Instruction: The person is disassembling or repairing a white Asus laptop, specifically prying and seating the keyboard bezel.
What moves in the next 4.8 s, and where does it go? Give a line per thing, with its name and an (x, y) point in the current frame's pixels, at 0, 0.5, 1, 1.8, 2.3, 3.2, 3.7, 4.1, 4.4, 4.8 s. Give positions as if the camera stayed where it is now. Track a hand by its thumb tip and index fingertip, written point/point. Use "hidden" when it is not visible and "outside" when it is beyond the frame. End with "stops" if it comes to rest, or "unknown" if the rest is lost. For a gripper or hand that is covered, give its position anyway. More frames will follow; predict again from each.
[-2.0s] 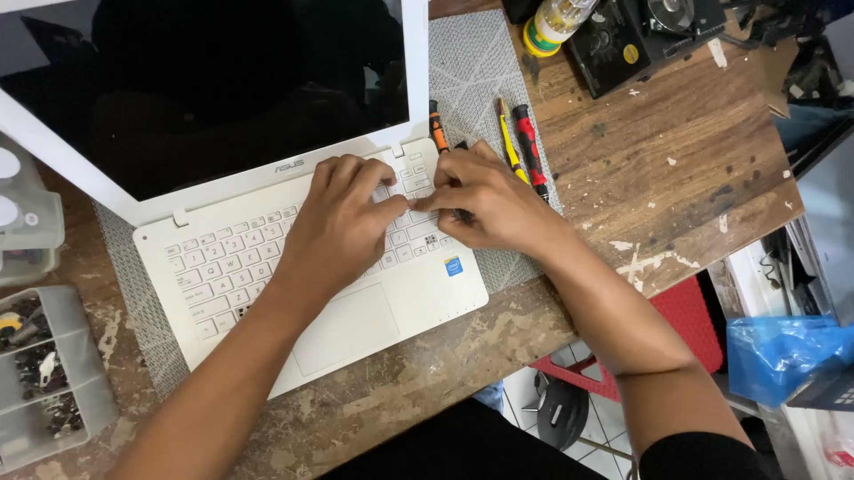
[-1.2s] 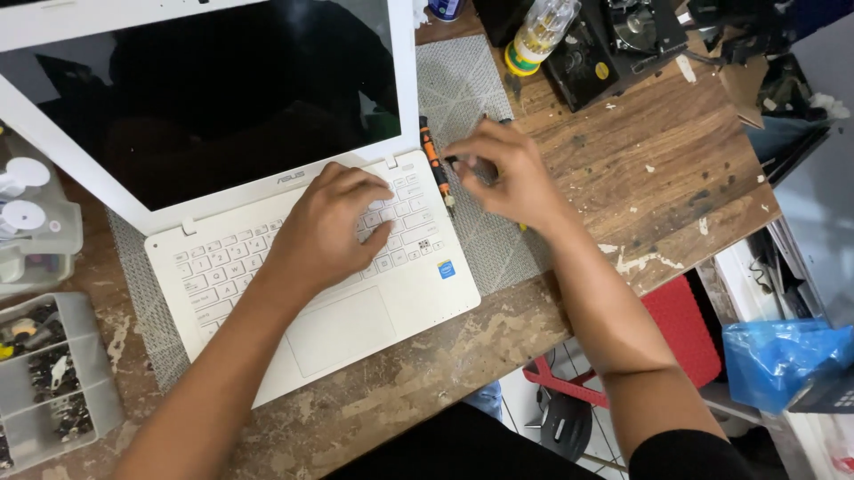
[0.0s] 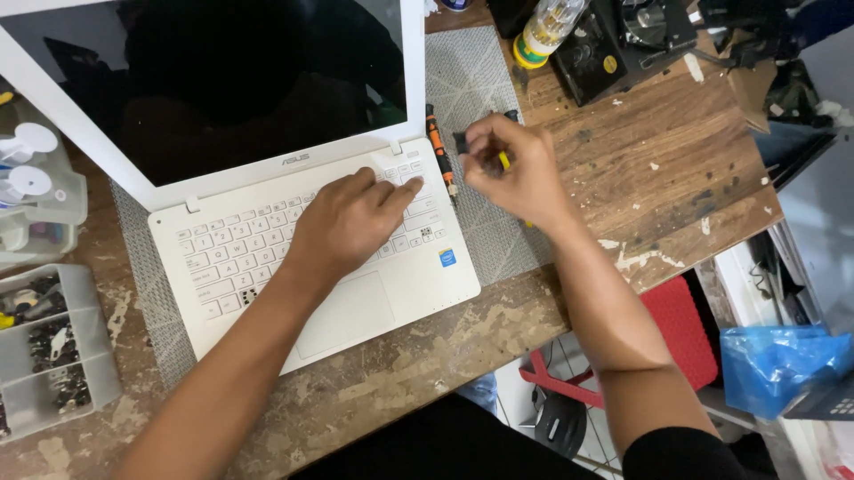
small black brush: (463, 141) (415, 199) (402, 202) (414, 172) (415, 182) (418, 177) (415, 171) (416, 178) (436, 158) (468, 131)
white keycap: hidden (373, 159) (366, 155) (402, 166) (400, 170) (402, 174) (398, 169) (402, 176) (402, 174) (390, 178)
left hand: (391, 202)/(405, 194) (365, 159)/(377, 145) (353, 157)/(371, 139) (394, 172)/(403, 153) (396, 165)/(406, 154) (400, 171)/(408, 158) (396, 166)/(405, 154) (400, 172)/(410, 161) (400, 172)/(406, 160) (389, 184)/(397, 164)
right hand: (460, 164)/(463, 146) (405, 199)/(410, 203) (393, 204)/(402, 209) (417, 174)/(435, 184) (422, 184)/(444, 192) (421, 180)/(439, 190) (429, 174)/(438, 189) (425, 180)/(439, 194) (446, 165)/(455, 177) (472, 146)/(464, 127)

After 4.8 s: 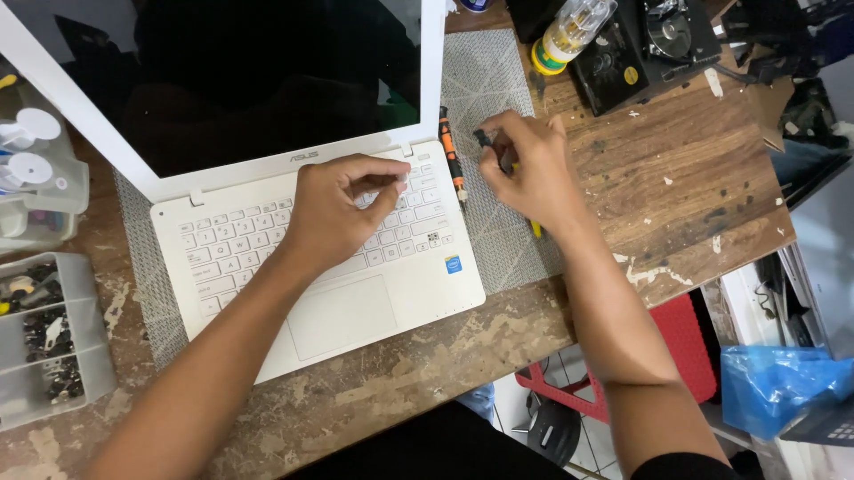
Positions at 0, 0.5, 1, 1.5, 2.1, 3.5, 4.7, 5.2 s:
small black brush: (484, 139) (476, 156) stops
white keycap: (402, 183) (405, 195) (399, 201) (399, 202) (391, 206) (398, 203) hidden hidden
left hand: (400, 188)/(409, 169) (396, 201)/(409, 159) (379, 189)/(396, 157) (376, 192)/(391, 167) (376, 188)/(392, 169) (388, 209)/(407, 172) (387, 193)/(393, 190) (378, 224)/(369, 211)
right hand: (486, 153)/(479, 133) (416, 201)/(406, 194) (408, 209)/(399, 195) (420, 215)/(407, 207) (424, 216)/(398, 216) (439, 219)/(416, 213) (429, 218)/(424, 229) (492, 175)/(493, 142)

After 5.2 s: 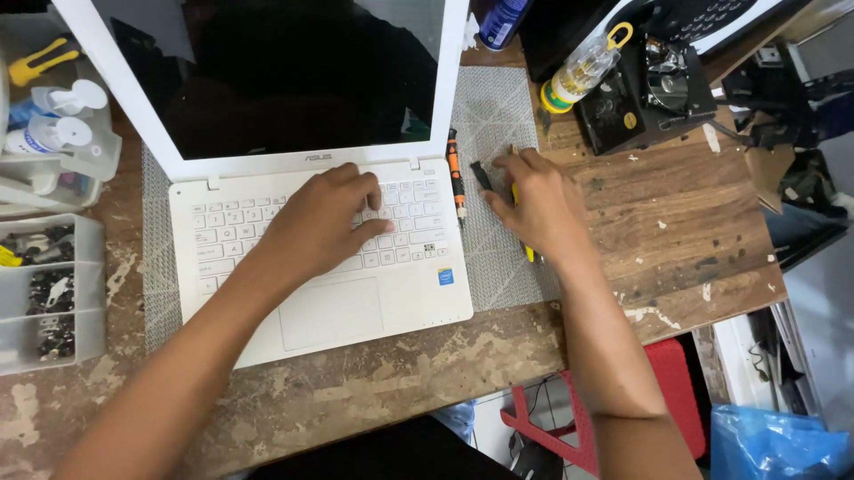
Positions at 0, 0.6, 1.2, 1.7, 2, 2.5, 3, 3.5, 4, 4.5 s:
small black brush: (482, 176) (467, 195) (421, 198) (424, 198) (427, 203) (401, 211) (392, 206) (404, 211) stops
white keycap: hidden hidden hidden hidden hidden (369, 190) (363, 185) (374, 200) (383, 203) (385, 204)
left hand: (378, 227)/(371, 214) (379, 236)/(378, 215) (383, 223)/(381, 197) (381, 220)/(387, 209) (381, 218)/(394, 208) (360, 185)/(375, 175) (351, 181)/(370, 174) (367, 198)/(382, 186) (374, 200)/(386, 184) (382, 213)/(391, 191)
right hand: (491, 197)/(496, 167) (456, 207)/(456, 196) (416, 200)/(414, 201) (416, 199)/(417, 200) (420, 209)/(420, 205) (395, 215)/(391, 209) (389, 209)/(383, 205) (400, 213)/(401, 215) (401, 212)/(403, 212) (396, 205)/(398, 206)

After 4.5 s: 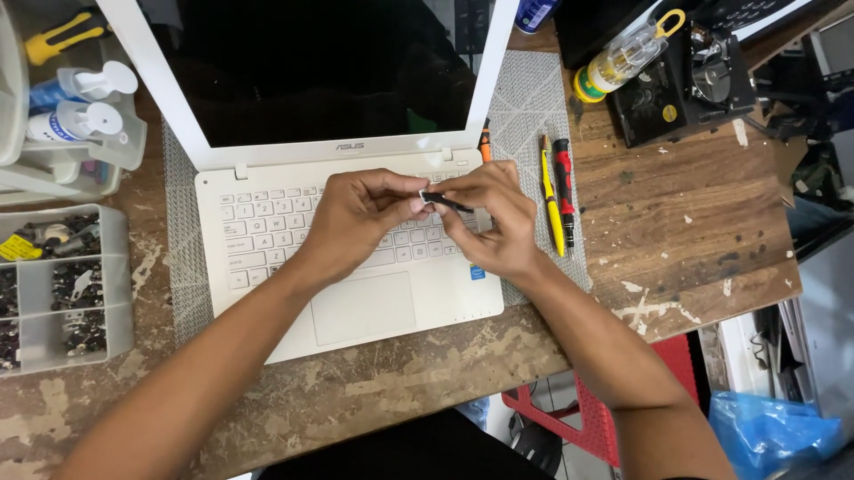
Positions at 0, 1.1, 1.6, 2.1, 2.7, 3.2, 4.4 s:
small black brush: (447, 201) (453, 204) (451, 209) (449, 197) (434, 221) (431, 203) (457, 195)
white keycap: (423, 197) (425, 201) (426, 197) (416, 178) (402, 162) (409, 185) hidden
left hand: (421, 207)/(429, 184) (427, 211)/(431, 193) (423, 207)/(429, 189) (421, 191)/(417, 169) (406, 173)/(401, 154) (405, 186)/(417, 174) (404, 225)/(407, 220)
right hand: (438, 200)/(441, 202) (446, 207)/(451, 204) (440, 212)/(443, 212) (442, 201)/(441, 199) (418, 219)/(413, 220) (430, 208)/(425, 204) (465, 206)/(458, 200)

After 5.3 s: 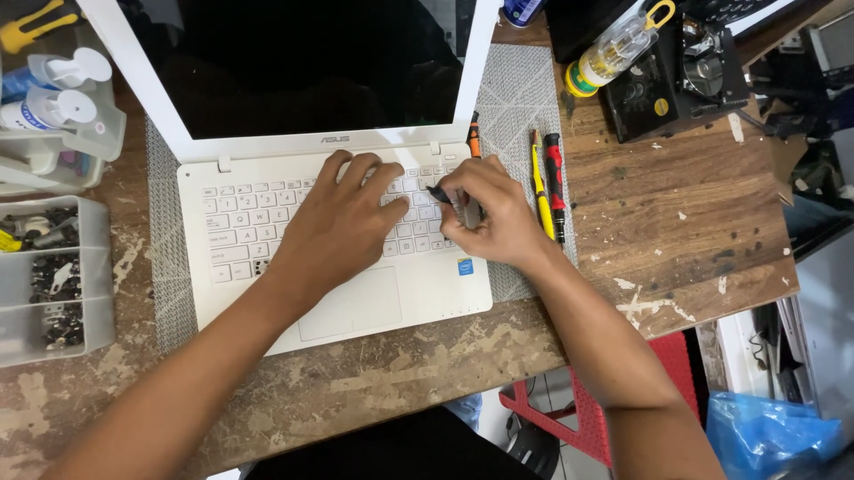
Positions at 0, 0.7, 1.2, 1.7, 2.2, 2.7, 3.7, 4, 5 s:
small black brush: (439, 195) (434, 183) (397, 195) (407, 192) (422, 173) (431, 178) (411, 204) (404, 197) (404, 180)
white keycap: hidden hidden hidden hidden hidden hidden (372, 162) (371, 159) (386, 177)
left hand: (376, 213)/(391, 211) (369, 207)/(397, 207) (349, 205)/(387, 150) (368, 222)/(392, 153) (387, 209)/(398, 186) (397, 209)/(398, 198) (361, 154)/(363, 133) (362, 153)/(372, 141) (380, 176)/(398, 154)
right hand: (443, 205)/(439, 199) (425, 191)/(417, 185) (386, 207)/(382, 204) (398, 196)/(396, 197) (412, 179)/(420, 179) (412, 182)/(421, 182) (397, 205)/(398, 204) (390, 204)/(385, 201) (401, 179)/(401, 182)

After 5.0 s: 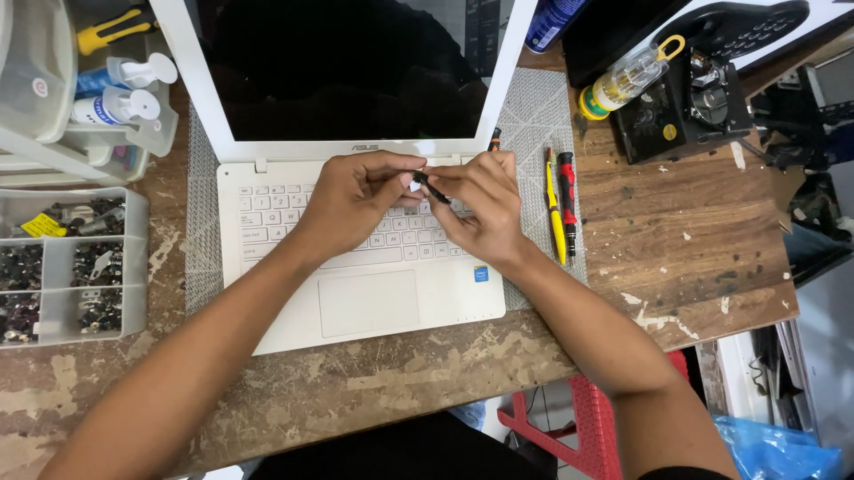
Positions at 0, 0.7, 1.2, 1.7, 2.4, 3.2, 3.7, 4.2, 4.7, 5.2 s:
small black brush: (431, 188) (440, 187) (436, 190) (456, 168) (427, 166) stops
white keycap: (414, 184) (413, 183) (413, 180) (413, 178) (412, 192) (411, 208) (410, 210) (413, 208) hidden hidden
left hand: (408, 183)/(427, 163) (413, 190)/(426, 160) (410, 191)/(423, 159) (414, 192)/(420, 156) (403, 220)/(427, 200) (383, 212)/(398, 214) (389, 208)/(398, 215) (378, 203)/(394, 215) (388, 200)/(397, 212) (381, 216)/(401, 190)
right hand: (429, 187)/(429, 189) (428, 187)/(430, 185) (430, 189)/(430, 188) (449, 169)/(444, 163) (439, 180)/(433, 172) (434, 210)/(424, 218) (434, 210)/(423, 218) (435, 214)/(421, 224) (433, 210)/(421, 222) (441, 179)/(436, 166)

